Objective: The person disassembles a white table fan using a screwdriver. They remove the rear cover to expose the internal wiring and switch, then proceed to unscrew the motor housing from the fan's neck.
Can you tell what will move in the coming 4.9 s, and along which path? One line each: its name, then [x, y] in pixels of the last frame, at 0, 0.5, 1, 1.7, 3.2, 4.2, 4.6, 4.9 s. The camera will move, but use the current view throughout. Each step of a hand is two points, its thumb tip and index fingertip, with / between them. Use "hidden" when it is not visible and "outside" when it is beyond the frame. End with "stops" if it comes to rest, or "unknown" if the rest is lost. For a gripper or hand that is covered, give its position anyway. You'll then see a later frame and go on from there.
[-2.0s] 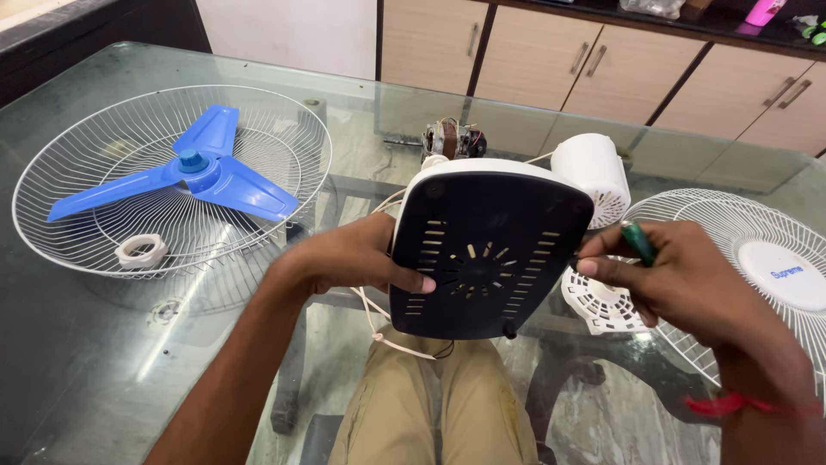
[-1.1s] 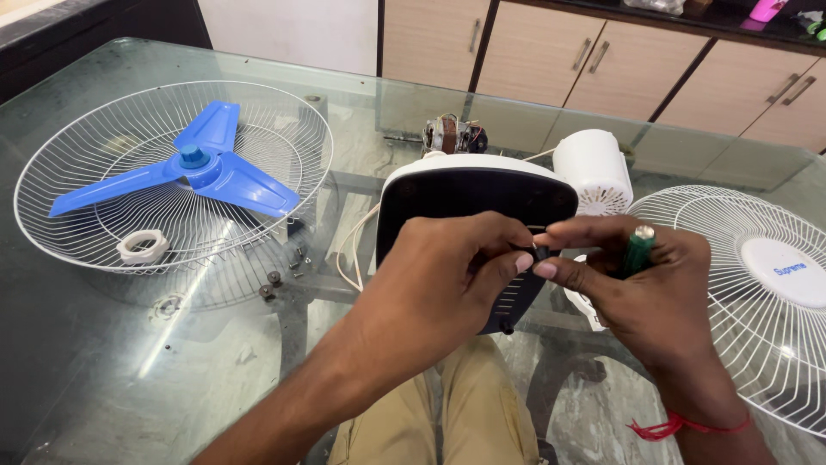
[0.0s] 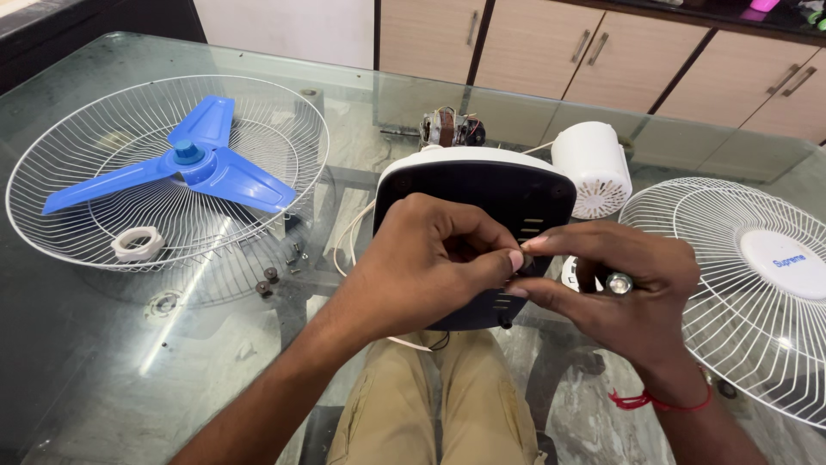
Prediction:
green-handled screwdriver: [617, 283] [622, 263] [584, 256] [574, 264] [642, 313] [552, 364] [554, 365] [555, 332]
small black rubber foot: [525, 262] [455, 214] hidden hidden hidden hidden hidden hidden
left hand: [507, 259]/[511, 256] [442, 218]/[432, 214] [271, 237]/[253, 237] [276, 279]/[272, 274] [463, 220]/[476, 120] [460, 225]/[436, 146] [426, 282]/[434, 227] [416, 324]/[434, 284]
right hand: [522, 282]/[541, 246] [534, 247]/[545, 232] [523, 246]/[530, 231] [521, 256]/[528, 242] [625, 264]/[594, 289] [552, 349]/[541, 339] [565, 349]/[548, 342] [560, 335]/[559, 308]

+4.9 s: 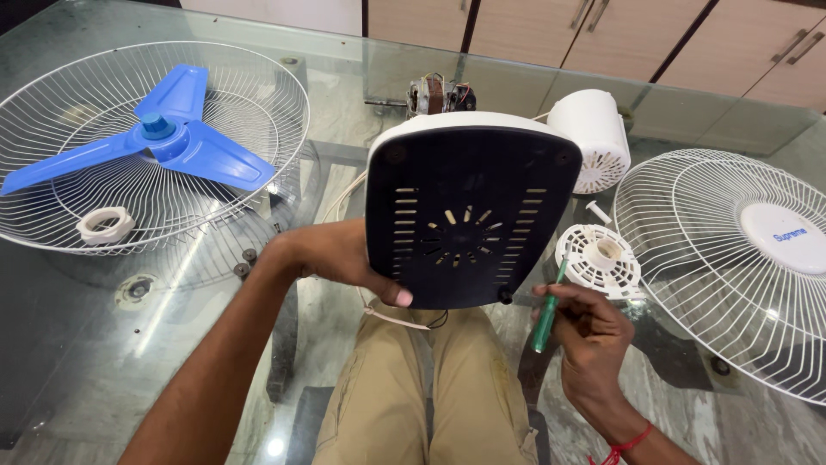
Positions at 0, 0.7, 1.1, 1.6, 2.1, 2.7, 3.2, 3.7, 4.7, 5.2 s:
white table fan body with black base plate: [465, 222] [486, 130] [475, 55] [489, 24] [479, 21] [483, 8] [485, 7] [483, 7] [485, 18] [480, 7]
green-handled screwdriver: [547, 314] [679, 254] [691, 98] [652, 92] [651, 101] [615, 128] [608, 137] [597, 147] [589, 163] [603, 149]
small black rubber foot: [505, 296] [488, 257] [475, 203] [508, 192] [496, 193] [509, 184] [511, 183] [510, 184] [505, 195] [509, 179]
left hand: [403, 308]/[423, 266] [402, 167]/[397, 177] [364, 38]/[387, 100] outside/[396, 80] outside/[387, 68] outside/[393, 56] outside/[392, 59] outside/[396, 57] outside/[392, 64] outside/[397, 54]
right hand: [553, 317]/[553, 290] [647, 257]/[637, 234] [654, 100]/[638, 104] [604, 94]/[659, 50] [597, 126]/outside [560, 155]/[715, 46] [558, 159]/[714, 65] [539, 190]/[702, 55] [557, 194]/[664, 95] [571, 173]/[689, 87]

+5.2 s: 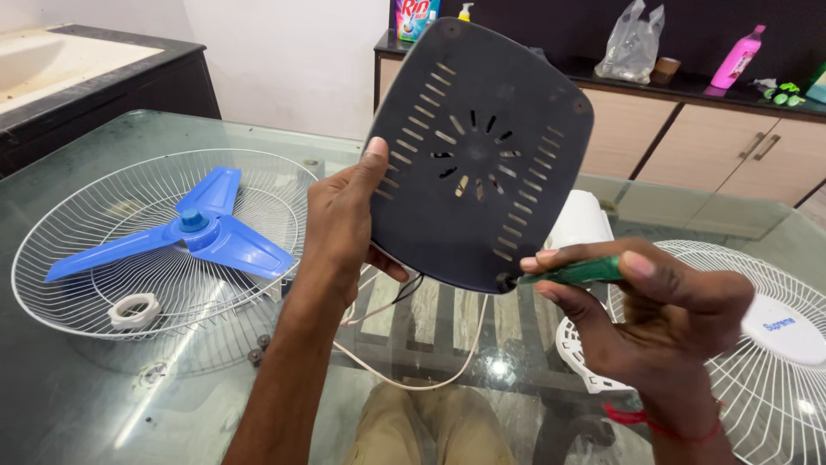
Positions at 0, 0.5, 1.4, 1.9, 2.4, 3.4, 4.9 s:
right hand: [553, 286]/[624, 238] [542, 285]/[626, 224] [534, 290]/[602, 230] [527, 296]/[608, 223] [540, 282]/[629, 234] [535, 291]/[631, 245] [528, 313]/[603, 243]

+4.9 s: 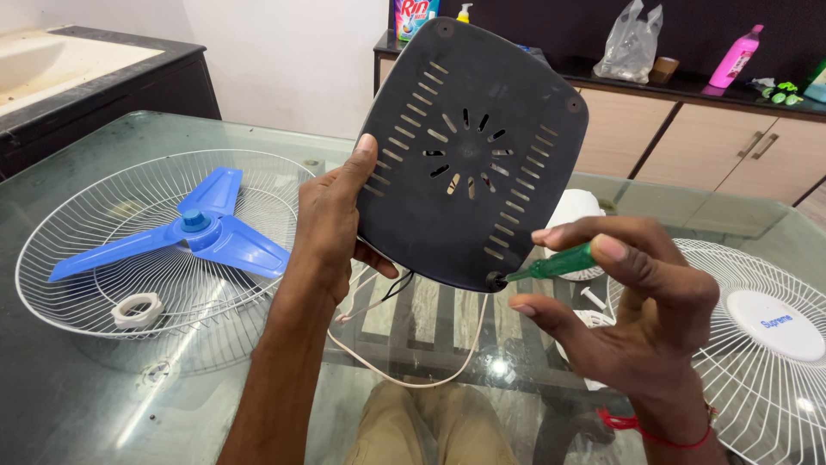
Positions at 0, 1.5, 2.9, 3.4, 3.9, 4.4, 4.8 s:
right hand: [524, 311]/[597, 241] [540, 282]/[617, 240] [521, 309]/[595, 245] [527, 282]/[622, 243] [509, 295]/[612, 238] [536, 278]/[615, 236] [512, 283]/[607, 237]

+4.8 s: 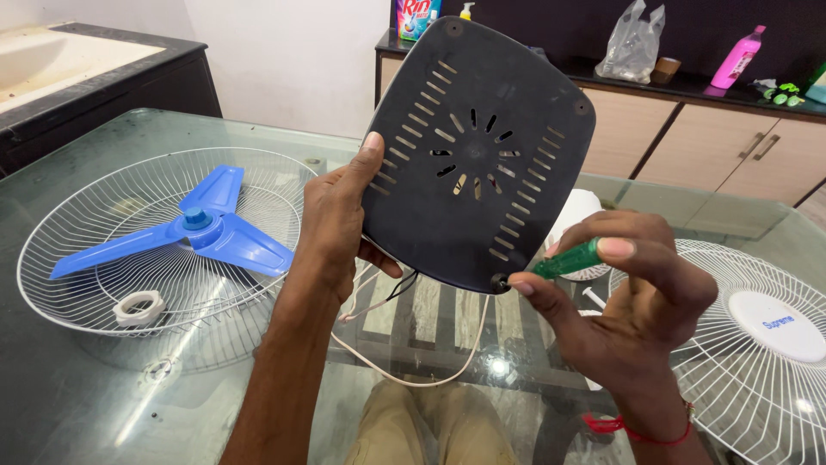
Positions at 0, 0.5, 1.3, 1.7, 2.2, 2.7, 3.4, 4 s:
green-handled screwdriver: [560, 264] [556, 263] [562, 268] [563, 267] [562, 268] [562, 270] [567, 266] [579, 250]
right hand: [515, 281]/[611, 236] [545, 285]/[604, 239] [533, 290]/[623, 245] [552, 276]/[616, 245] [528, 285]/[616, 245] [518, 288]/[614, 245] [526, 289]/[625, 244] [565, 263]/[645, 223]

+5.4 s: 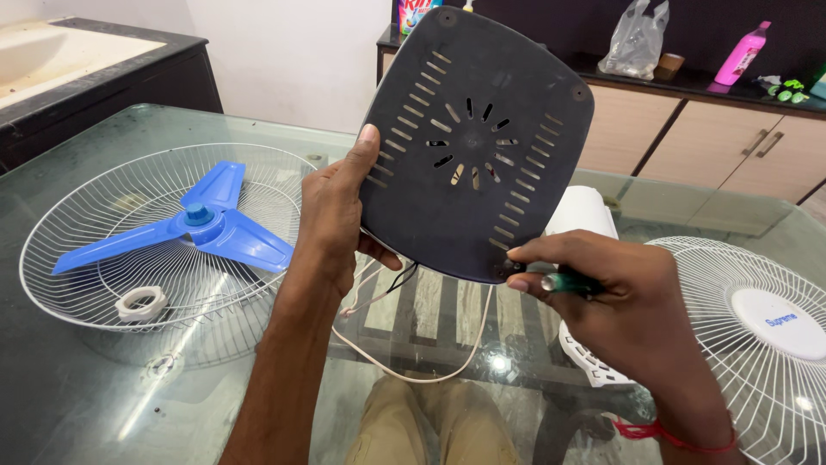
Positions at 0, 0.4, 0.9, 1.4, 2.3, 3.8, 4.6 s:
white table fan body with black base plate: [472, 142] [471, 143] [477, 144] [484, 198] [466, 238] [460, 292] [458, 295]
green-handled screwdriver: [568, 283] [631, 264] [655, 230] [633, 234] [580, 249] [615, 268] [600, 274]
small black rubber foot: [512, 267] [552, 259] [606, 213] [575, 225] [536, 251] [559, 277] [536, 289]
left hand: [368, 127]/[403, 179] [366, 129]/[401, 178] [383, 147]/[418, 190] [426, 276]/[433, 219] [405, 302]/[416, 264] [423, 256]/[393, 181] [519, 290]/[533, 268]
right hand: [514, 287]/[517, 256] [549, 279]/[555, 250] [606, 220]/[610, 210] [576, 230]/[575, 220] [537, 262]/[539, 252] [565, 294]/[562, 274] [536, 298]/[549, 275]

